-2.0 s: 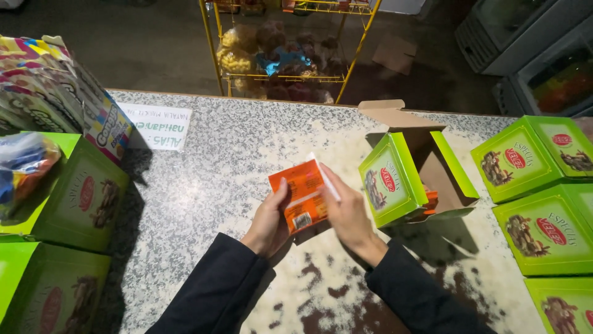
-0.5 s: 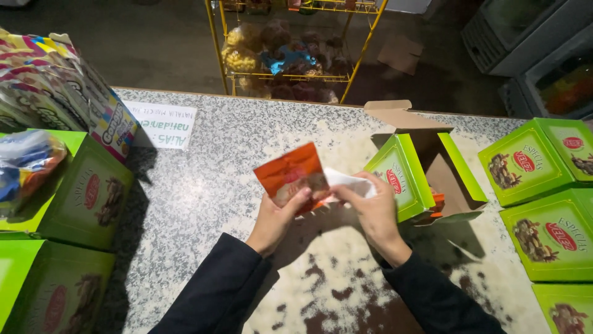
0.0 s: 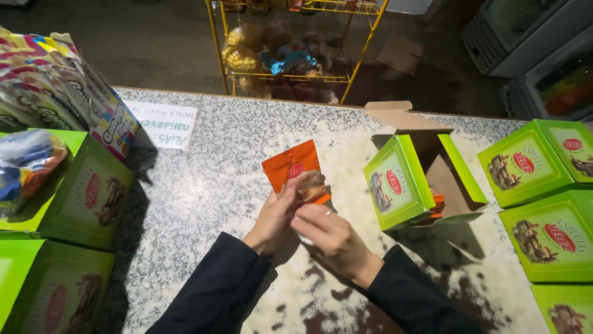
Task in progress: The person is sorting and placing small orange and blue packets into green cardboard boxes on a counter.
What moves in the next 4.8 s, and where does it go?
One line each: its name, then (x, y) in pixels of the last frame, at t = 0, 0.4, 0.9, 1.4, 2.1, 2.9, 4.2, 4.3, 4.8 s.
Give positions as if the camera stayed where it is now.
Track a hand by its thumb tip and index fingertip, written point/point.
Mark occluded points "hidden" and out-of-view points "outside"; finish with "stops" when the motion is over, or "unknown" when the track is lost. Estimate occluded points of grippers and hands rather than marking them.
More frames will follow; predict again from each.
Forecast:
orange spice packet: (296, 174) (292, 173) (303, 180) (297, 186) (287, 183) (426, 139) (405, 207) (405, 207) hidden
white folded tissue: (306, 238) (316, 220) (299, 223) (307, 189) (303, 182) (483, 155) hidden hidden hidden
green cardboard spice box: (419, 178) (419, 178) (419, 178) (419, 178) (419, 178) (419, 178) (372, 191) (358, 193) (350, 185)
left hand: (297, 185)/(315, 176) (290, 181)/(305, 181) (287, 184)/(305, 190) (288, 178)/(297, 169) (285, 175)/(297, 178) (275, 176)/(300, 172) (299, 140)/(302, 143) (292, 104)/(293, 113) (362, 239)/(370, 216)
right hand: (298, 225)/(293, 219) (319, 219)/(306, 207) (299, 222)/(290, 208) (318, 211)/(303, 190) (310, 212)/(299, 180) (447, 149)/(493, 98) (393, 187)/(393, 173) (386, 187)/(386, 174) (378, 184)/(363, 193)

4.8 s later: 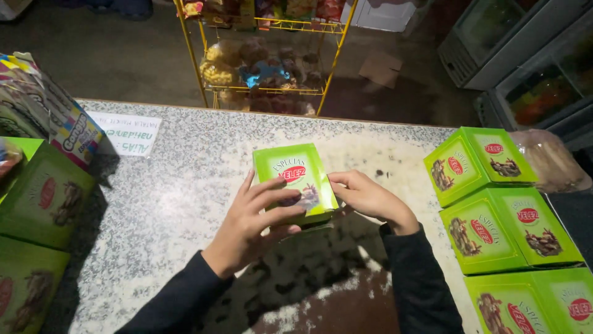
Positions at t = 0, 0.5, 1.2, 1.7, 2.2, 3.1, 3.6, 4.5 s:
white folded tissue: hidden hidden (281, 192) (324, 202) (335, 204) (320, 195) (344, 194) (348, 202)
green cardboard spice box: (293, 184) (290, 181) (162, 138) (108, 112) hidden hidden hidden hidden
green cardboard spice box: (506, 230) (506, 230) (506, 230) (506, 230) (506, 230) (438, 194) (464, 214) (496, 227)
left hand: (299, 232)/(304, 210) (285, 224)/(293, 214) (201, 170)/(199, 156) (129, 155)/(126, 141) (346, 225)/(376, 172) (465, 213)/(470, 168) (468, 249)/(475, 160) (547, 250)/(547, 174)
right hand: (320, 182)/(309, 192) (318, 186)/(304, 191) (291, 199)/(282, 185) (325, 219)/(322, 199) (340, 206)/(350, 185) (319, 209)/(326, 189) (332, 218)/(336, 200) (331, 232)/(328, 218)

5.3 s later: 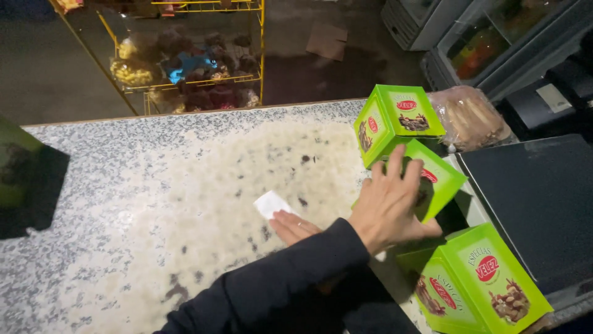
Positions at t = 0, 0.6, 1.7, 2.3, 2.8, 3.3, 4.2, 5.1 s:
white folded tissue: (273, 207) (183, 250) (220, 305) (203, 300) stops
green cardboard spice box: (417, 186) (232, 191) (229, 180) (215, 181) (219, 183) (196, 190) (254, 187) (238, 189)
left hand: (438, 223)/(416, 166) (297, 226)/(249, 161) (250, 281)/(233, 263) (244, 270)/(240, 245) (245, 271)/(241, 243) (235, 280)/(241, 232) (252, 272)/(250, 264) (185, 220)/(205, 228)
right hand: (284, 238)/(275, 226) (234, 304)/(232, 299) (276, 212)/(261, 146) (266, 207)/(248, 151) (306, 201)/(253, 168) (274, 188)/(261, 164) (308, 150)/(292, 132) (281, 172)/(279, 158)

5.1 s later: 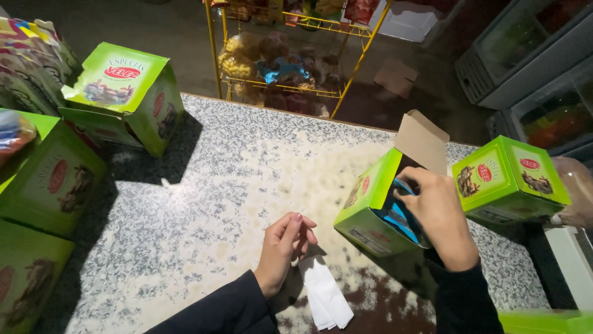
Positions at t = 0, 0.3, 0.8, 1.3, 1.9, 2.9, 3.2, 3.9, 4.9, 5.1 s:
blue coconut packet: (404, 187) (421, 185) (400, 182) (273, 182) (264, 189) (264, 184) (265, 184) (264, 185) (244, 188) (244, 188)
blue coconut packet: hidden hidden hidden hidden hidden hidden hidden (406, 183) (289, 191) (279, 184)
left hand: (301, 216)/(314, 229) (302, 215)/(315, 229) (310, 215)/(324, 226) (266, 181)/(269, 170) (276, 191)/(272, 177) (285, 203)/(283, 201) (287, 202)/(286, 198) (287, 204)/(287, 197) (255, 195)/(285, 182) (266, 189)/(272, 178)
right hand: (393, 197)/(395, 183) (411, 178)/(420, 169) (425, 218)/(421, 199) (272, 234)/(272, 208) (279, 234)/(274, 203) (383, 194)/(393, 164) (385, 201)/(387, 170) (417, 178)/(407, 162) (293, 221)/(267, 211) (277, 215)/(274, 196)

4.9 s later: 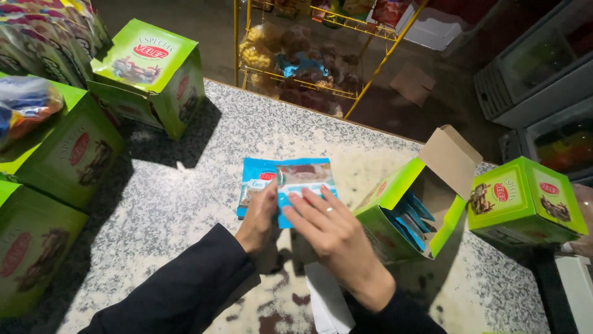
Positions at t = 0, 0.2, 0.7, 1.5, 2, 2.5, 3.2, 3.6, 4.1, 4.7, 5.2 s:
blue coconut packet: (261, 187) (261, 187) (261, 187) (261, 187) (261, 187) (270, 176) (268, 175) (268, 176) (270, 175) (275, 149) (275, 149)
blue coconut packet: (307, 190) (296, 182) (316, 189) (315, 192) (315, 191) (318, 195) (318, 192) stops
left hand: (274, 191)/(302, 180) (282, 185)/(289, 175) (300, 199)/(292, 172) (297, 207)/(296, 182) (296, 205)/(297, 180) (305, 219)/(294, 189) (289, 192)/(285, 177) (293, 199)/(282, 193) (295, 200)/(291, 182) (296, 205)/(297, 191) (296, 203)/(298, 190)
right hand: (307, 221)/(283, 208) (293, 214)/(291, 194) (325, 196)/(332, 174) (299, 229)/(304, 193) (296, 232)/(303, 197) (315, 198)/(331, 179) (315, 221)/(317, 190) (306, 221)/(300, 202) (333, 223)/(319, 184) (418, 218)/(418, 188) (422, 195)/(422, 191)

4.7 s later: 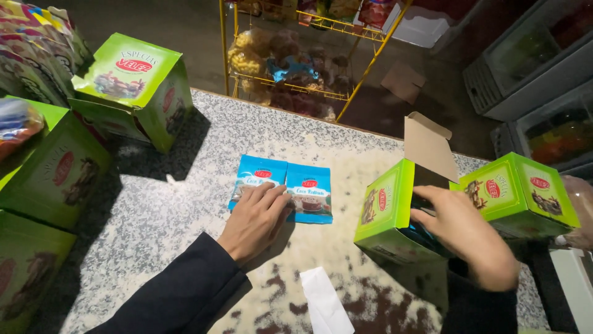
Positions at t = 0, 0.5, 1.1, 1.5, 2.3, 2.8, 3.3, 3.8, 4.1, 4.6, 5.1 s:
blue coconut packet: hidden hidden (495, 169) (340, 198) (259, 203) (257, 199) (259, 196) stops
blue coconut packet: hidden hidden hidden hidden hidden hidden hidden hidden (437, 188) (311, 211) (252, 170)
left hand: (288, 211)/(288, 197) (288, 210)/(289, 197) (297, 220)/(299, 208) (297, 216)/(326, 217) (256, 187)/(251, 165) (245, 185)/(232, 151) (247, 184)/(233, 154) (248, 179)/(232, 153) (250, 179)/(229, 150) (285, 183)/(311, 186) (239, 158)/(230, 143)
right hand: (410, 218)/(409, 188) (413, 195)/(413, 192) (552, 160)/(557, 167) (371, 201)/(370, 187) (331, 202)/(334, 191) (409, 205)/(410, 188) (403, 203)/(399, 196) (407, 194)/(406, 200) (453, 177)/(451, 183) (342, 219)/(336, 201) (305, 248)/(305, 215)

